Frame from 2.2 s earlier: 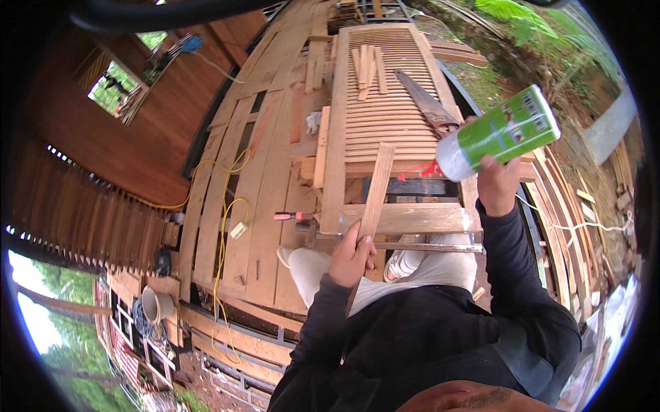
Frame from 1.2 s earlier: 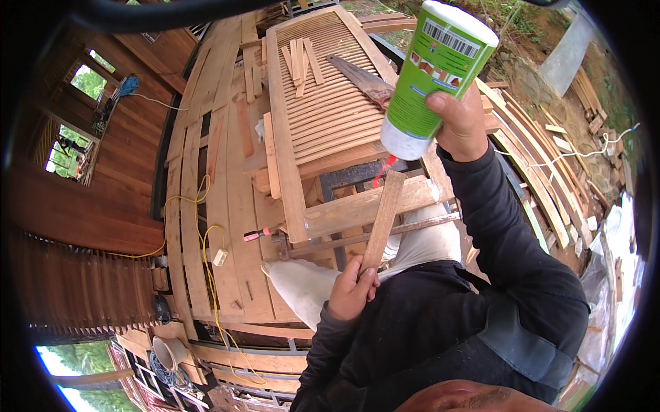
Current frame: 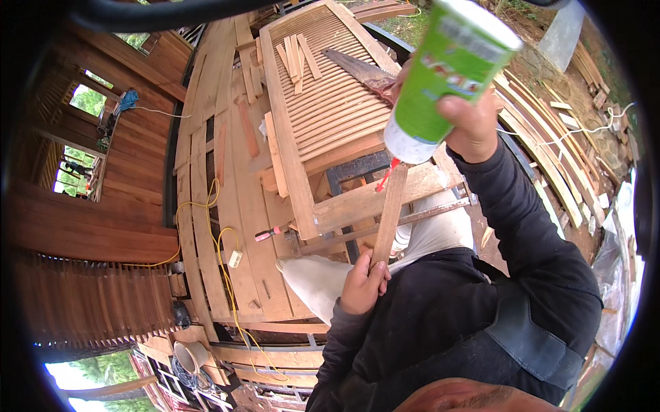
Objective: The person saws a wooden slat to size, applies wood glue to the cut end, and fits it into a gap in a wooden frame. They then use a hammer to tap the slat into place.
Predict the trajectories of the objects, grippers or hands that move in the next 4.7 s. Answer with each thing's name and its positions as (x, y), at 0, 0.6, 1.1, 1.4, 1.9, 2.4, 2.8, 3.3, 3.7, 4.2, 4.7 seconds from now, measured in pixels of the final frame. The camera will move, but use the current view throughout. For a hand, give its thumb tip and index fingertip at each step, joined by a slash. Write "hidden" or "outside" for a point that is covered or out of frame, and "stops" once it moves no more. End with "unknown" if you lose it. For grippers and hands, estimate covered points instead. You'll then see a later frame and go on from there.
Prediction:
green and white glue bottle with red nozzle: (443, 84) (445, 88) (430, 87) (428, 85) (440, 88) (442, 84) (454, 85) (454, 79) (451, 83) (456, 84) (448, 81)
left hand: (382, 263)/(385, 256) (382, 266)/(384, 259) (384, 270)/(386, 261) (385, 270)/(387, 261) (383, 269)/(386, 261) (382, 270)/(385, 262) (375, 266)/(383, 259) (377, 263)/(367, 240) (376, 265)/(365, 241) stops
right hand: (434, 104)/(414, 59) (425, 108)/(409, 67) (414, 109)/(401, 63) (410, 108)/(398, 60) (422, 115)/(409, 64) (429, 104)/(412, 60) (447, 98)/(425, 58) (441, 96)/(424, 53) (433, 107)/(418, 56) (433, 119)/(422, 61) (423, 113)/(413, 55)

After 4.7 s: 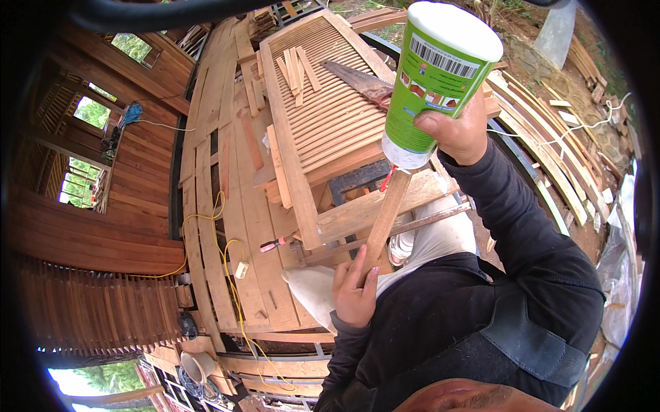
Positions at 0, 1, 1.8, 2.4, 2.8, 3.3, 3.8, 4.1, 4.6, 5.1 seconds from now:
green and white glue bottle with red nozzle: (435, 88) (366, 120) (348, 88) (336, 109) stops
thin wooden slat: (378, 232) (335, 248) (309, 257) (334, 205) (376, 199) (375, 202) (372, 203) (371, 203) (370, 200) (368, 187)
left hand: (375, 269)/(363, 246) (333, 266)/(339, 257) (306, 264)/(314, 254) (322, 208)/(340, 190) (374, 208)/(375, 210) (365, 190)/(361, 192) (363, 191)/(358, 202) (362, 190)/(357, 202) (359, 189)/(355, 201) (353, 183)/(351, 192)
right hand: (412, 120)/(401, 65) (387, 130)/(362, 104) (341, 125)/(338, 118) (399, 229)/(392, 216) (430, 195)/(423, 182) (421, 189)/(413, 179) (416, 186)/(408, 177) (414, 186)/(406, 176) (412, 179)/(405, 170) (409, 164)/(400, 157)

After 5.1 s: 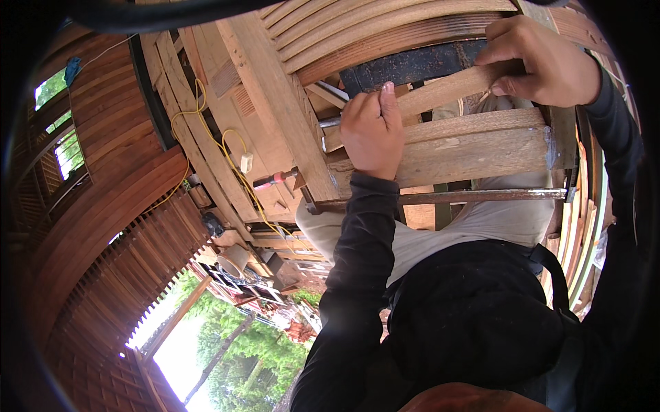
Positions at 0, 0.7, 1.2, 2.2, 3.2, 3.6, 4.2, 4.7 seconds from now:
thin wooden slat: (421, 100) (416, 116) (417, 117) (437, 107) (427, 115) stops
hatchet-style hammer with dark handle: hidden hidden hidden hidden (335, 120) (343, 134) (248, 224) (452, 142)
left hand: (391, 90)/(387, 103) (405, 97)/(394, 115) (407, 97)/(396, 118) (421, 101)/(409, 106) (332, 131)/(327, 124) (341, 132)/(338, 128) (264, 233)/(258, 233) (475, 186)/(465, 164)
right hand: (511, 93)/(494, 66) (503, 112)/(487, 87) (505, 114)/(487, 89) (600, 89)/(591, 95) (529, 238)/(524, 222) (534, 247)/(529, 233) (489, 229)/(481, 221) (441, 239)/(441, 193)

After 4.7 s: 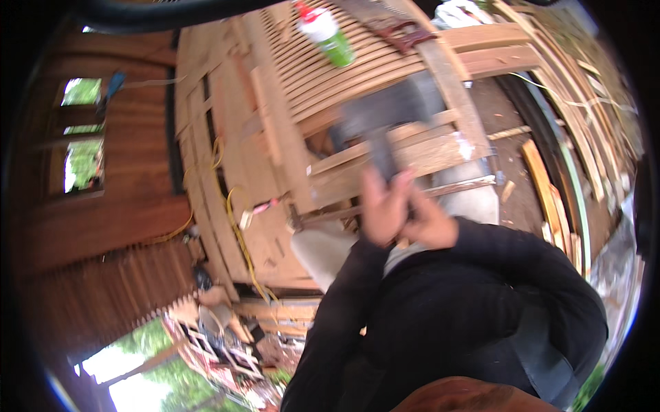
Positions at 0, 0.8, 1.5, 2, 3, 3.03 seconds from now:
hatchet-style hammer with dark handle: (382, 146) (490, 154) stops
left hand: (405, 174)/(399, 166) (422, 137)/(413, 127) (422, 135)/(412, 127) (422, 135)/(412, 125) (421, 139)/(412, 132) (421, 139)/(412, 131)
right hand: (395, 228)/(387, 191) (490, 202)/(490, 179) (494, 199)/(493, 176) stops

